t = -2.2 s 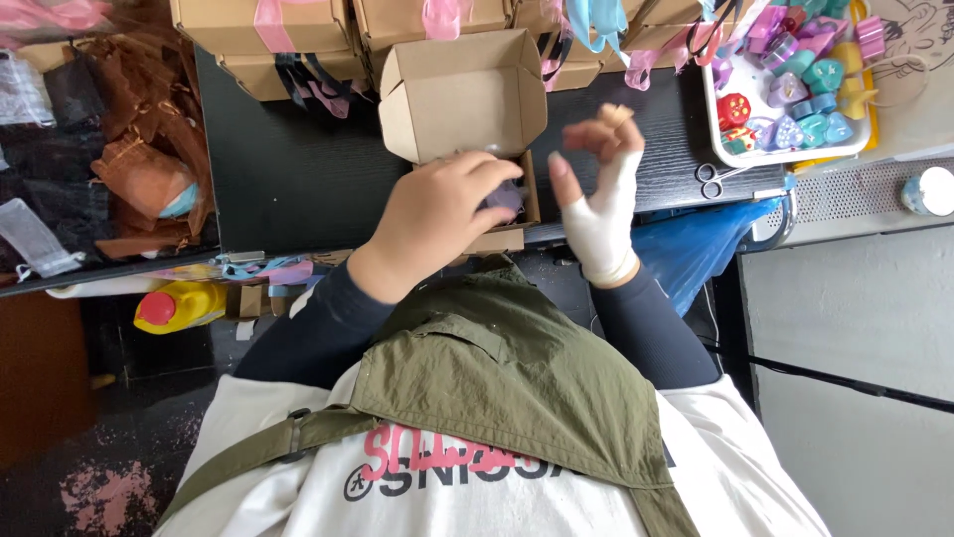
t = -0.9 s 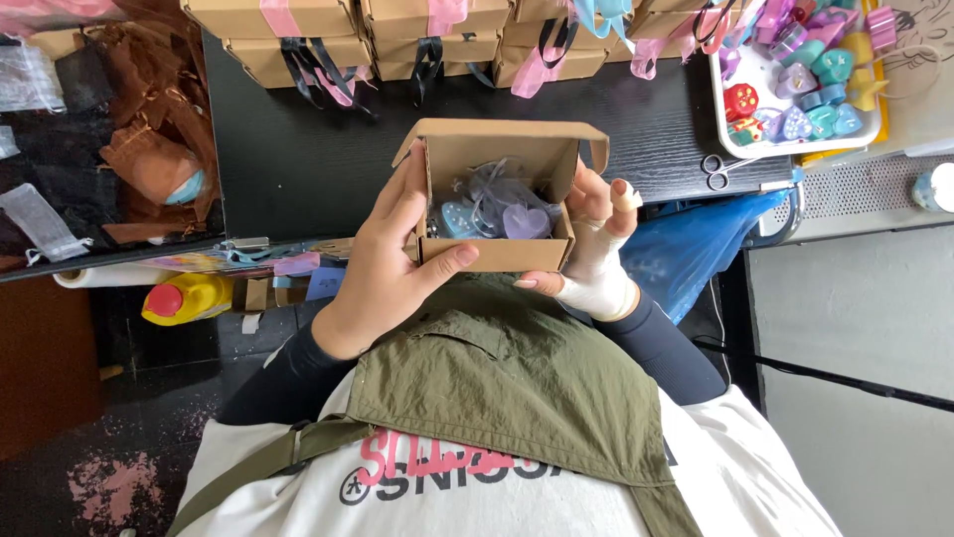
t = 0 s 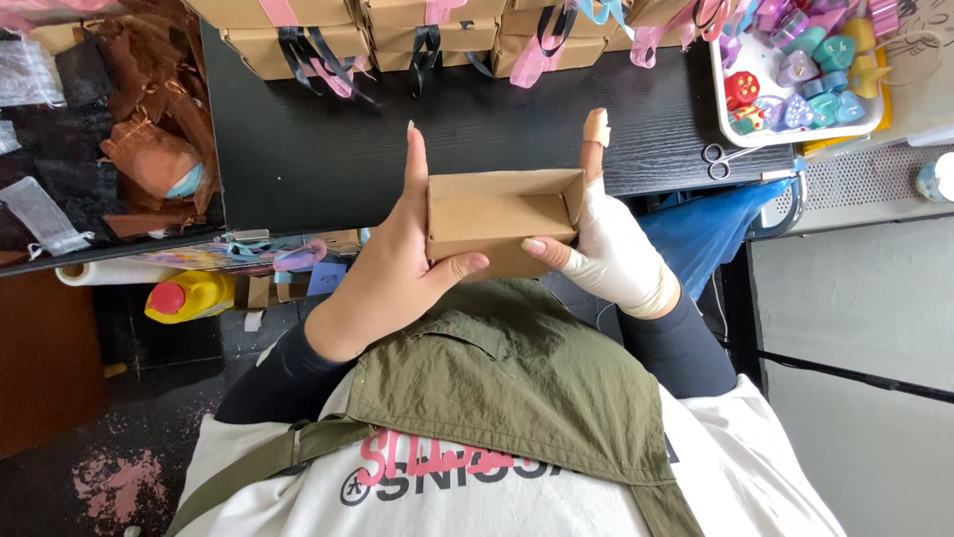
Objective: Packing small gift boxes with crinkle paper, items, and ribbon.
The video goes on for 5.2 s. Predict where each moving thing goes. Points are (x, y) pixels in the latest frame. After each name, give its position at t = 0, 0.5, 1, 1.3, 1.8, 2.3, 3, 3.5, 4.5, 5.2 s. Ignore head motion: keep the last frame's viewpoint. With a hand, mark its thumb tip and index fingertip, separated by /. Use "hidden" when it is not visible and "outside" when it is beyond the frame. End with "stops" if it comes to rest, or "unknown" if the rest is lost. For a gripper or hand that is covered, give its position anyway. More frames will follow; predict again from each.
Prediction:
small brown cardboard gift box: (504, 221) (494, 222) (485, 164) (498, 133) stops
light blue satin ribbon: hidden hidden hidden hidden hidden hidden hidden (257, 243) (225, 230) (359, 263)
left hand: (485, 259)/(408, 132) (472, 256)/(474, 247) (422, 238)/(412, 219) (269, 259)/(263, 274) (257, 242)/(245, 250) (253, 244)/(232, 256) (250, 245)/(221, 247) (251, 248)/(226, 259) (200, 220)/(197, 223) (384, 331)/(398, 325)
right hand: (526, 246)/(607, 128) (523, 256)/(520, 222) (493, 232)/(486, 185) (485, 217)/(498, 146) (479, 207)/(492, 142) (486, 197)/(491, 145) (493, 186)/(494, 143) (495, 184)/(493, 142) (495, 182)/(492, 138) (441, 314)/(399, 218)

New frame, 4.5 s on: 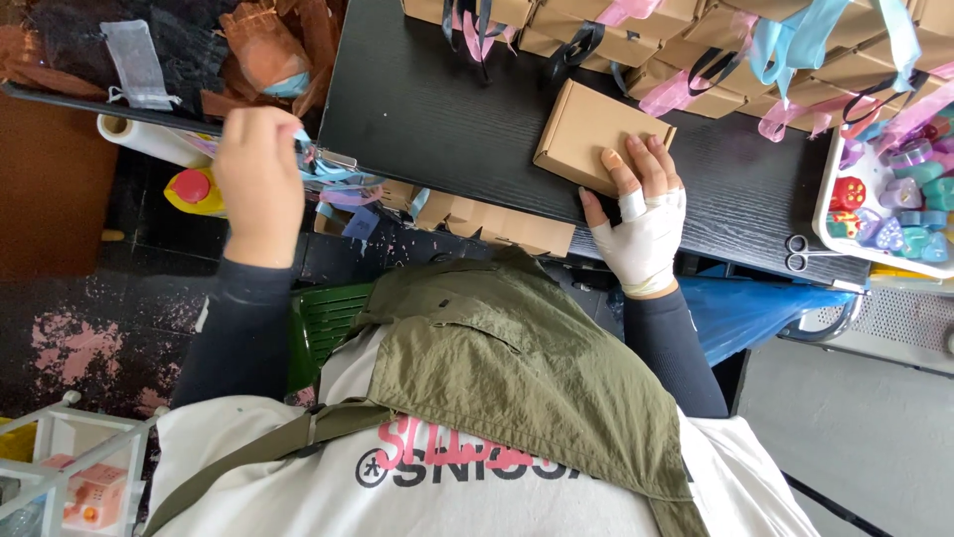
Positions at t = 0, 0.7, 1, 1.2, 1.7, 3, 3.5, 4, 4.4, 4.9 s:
small brown cardboard gift box: (602, 139) (602, 139) (602, 139) (602, 139) (602, 139) (576, 180) (587, 248) (546, 181) (564, 181) (578, 174)
light blue satin ribbon: (310, 149) (466, 229) (534, 247) (579, 235) (607, 250) (461, 234) (703, 279) (637, 217) (651, 220) (647, 217)
left hand: (290, 130)/(287, 132) (468, 303)/(487, 302) (486, 241)/(513, 229) (487, 215)/(510, 196) (452, 227)/(484, 224) (570, 189)/(563, 177) (581, 222)/(594, 156) (542, 167)/(509, 89) (553, 163)/(508, 58) (702, 262)/(756, 91)
right hand: (587, 194)/(610, 152) (520, 305)/(520, 200) (566, 270)/(580, 213) (678, 262)/(671, 227) (816, 282)/(854, 247) (557, 249)/(663, 196) (638, 237)/(627, 173) (707, 237)/(731, 181) (726, 247)/(755, 196) (656, 241)/(707, 166)

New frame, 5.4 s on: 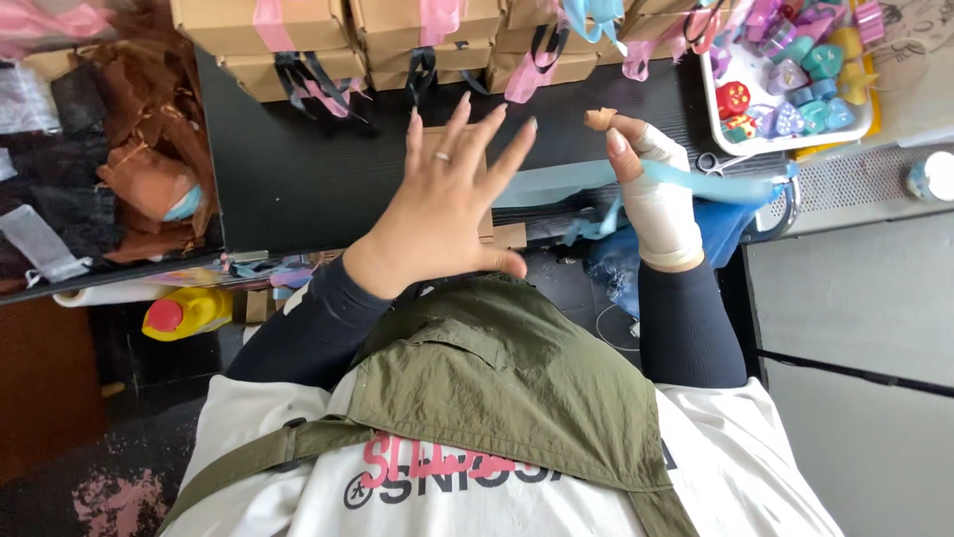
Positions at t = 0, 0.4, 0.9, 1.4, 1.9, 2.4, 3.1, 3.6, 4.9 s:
small brown cardboard gift box: (455, 182) (455, 182) (455, 182) (455, 182) (455, 182) (466, 187) (487, 203) (498, 213) (571, 220)
light blue satin ribbon: (566, 179) (583, 180) (576, 195) (520, 273) (425, 239) (461, 247) (484, 213) (491, 217) (536, 224)
left hand: (534, 262)/(533, 124) (521, 263)/(553, 180) (522, 253)/(522, 170) (525, 230)/(515, 131) (509, 208)/(491, 115) (493, 181)/(455, 105) (470, 207)/(462, 136) (476, 204)/(467, 155) (438, 273)/(443, 263)
right hand: (609, 135)/(595, 119) (664, 140)/(666, 126) (690, 207)/(709, 146) (567, 286)/(539, 236) (480, 225)/(468, 211) (481, 160)/(475, 113) (518, 216)/(518, 147) (525, 228)/(546, 192) (620, 200)/(581, 157)

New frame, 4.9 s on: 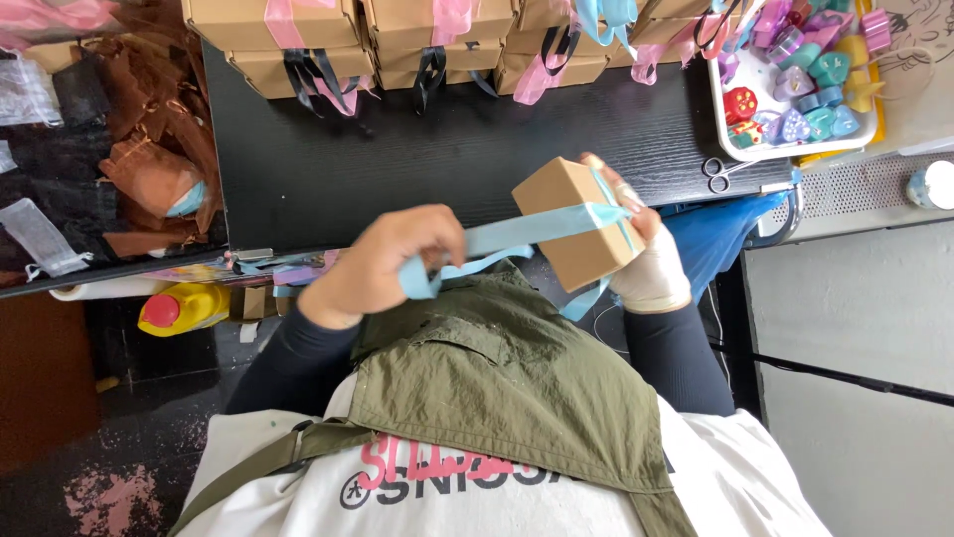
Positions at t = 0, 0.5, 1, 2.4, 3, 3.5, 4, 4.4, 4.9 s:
small brown cardboard gift box: (577, 224) (592, 219) (584, 225) (566, 217) (565, 210) (563, 215) (566, 220) (566, 225) (645, 143)
light blue satin ribbon: (544, 227) (517, 226) (540, 229) (574, 224) (568, 218) (566, 220) (569, 224) (566, 220) (605, 176)
left hand: (446, 274)/(452, 265) (377, 253)/(403, 247) (395, 257)/(462, 240) (504, 294)/(505, 280) (496, 272)/(499, 252) (497, 255)/(491, 249) (489, 245)/(490, 255) (494, 267)/(494, 281) (526, 244)/(528, 261)
right hand: (628, 205)/(589, 161) (652, 205)/(654, 158) (642, 208)/(636, 169) (615, 195)/(622, 145) (608, 191)/(617, 146) (609, 193)/(610, 154) (612, 193)/(610, 158) (616, 191)/(593, 159) (616, 168)/(565, 147)

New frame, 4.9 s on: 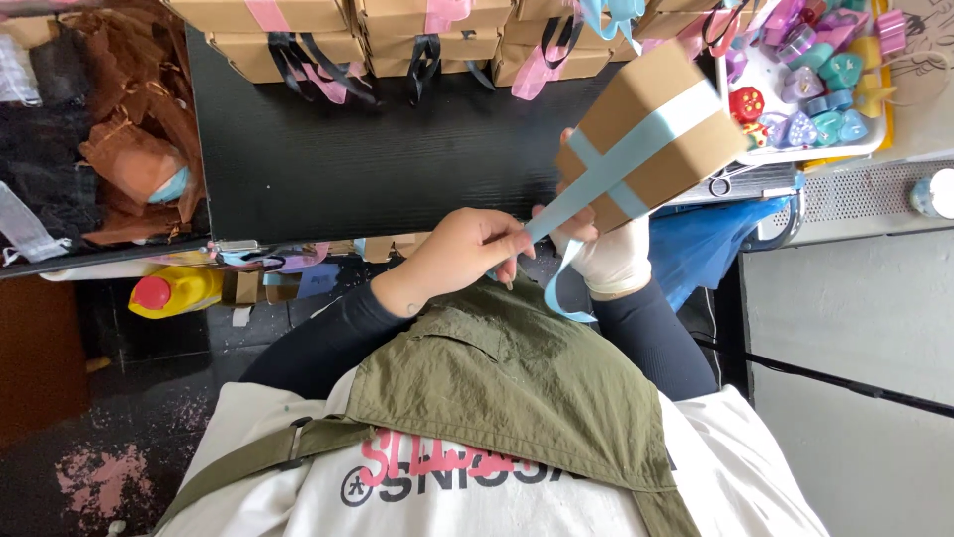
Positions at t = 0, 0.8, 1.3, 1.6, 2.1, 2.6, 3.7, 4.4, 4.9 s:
small brown cardboard gift box: (650, 137) (505, 185) (473, 178) (476, 176) stops
light blue satin ribbon: (608, 170) (514, 195) (483, 181) (484, 174) (488, 172) (489, 178) (409, 141) (450, 163) (461, 146)
left hand: (526, 239)/(528, 255) (431, 171)/(455, 155) (459, 173)/(415, 118) (458, 170)/(407, 111) (504, 224)/(484, 184) (530, 249)/(536, 208) (247, 75)/(276, 73) (399, 186)/(374, 191) (481, 177)/(459, 162)
right hand: (619, 162)/(568, 139) (556, 192)/(588, 136) (530, 171)/(554, 119) (523, 160)/(531, 112) (516, 168)/(507, 123) (521, 170)/(507, 128) (524, 168)/(512, 132) stops

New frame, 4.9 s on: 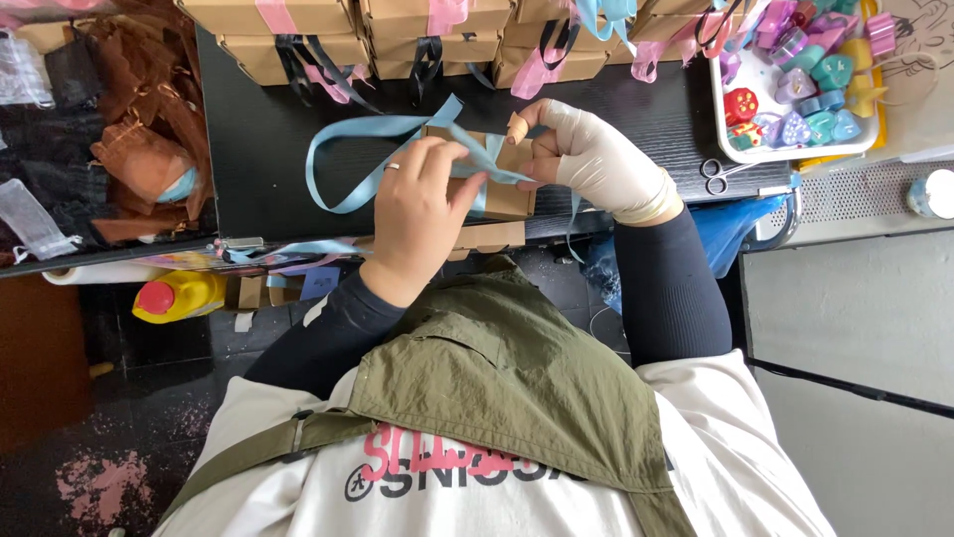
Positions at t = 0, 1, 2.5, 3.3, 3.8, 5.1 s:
light blue satin ribbon: (462, 149) (492, 162) (495, 158) (498, 168) (476, 169) (474, 183)
left hand: (481, 180)/(460, 165) (484, 183)/(477, 167) (479, 159)/(467, 98) (510, 219)/(504, 98) (462, 196)/(418, 185) (423, 175)/(400, 192)
right hand: (523, 175)/(512, 140) (502, 133)/(508, 96) (512, 221)/(530, 159) (542, 194)/(555, 162) (502, 179)/(528, 131) (533, 220)/(495, 206)

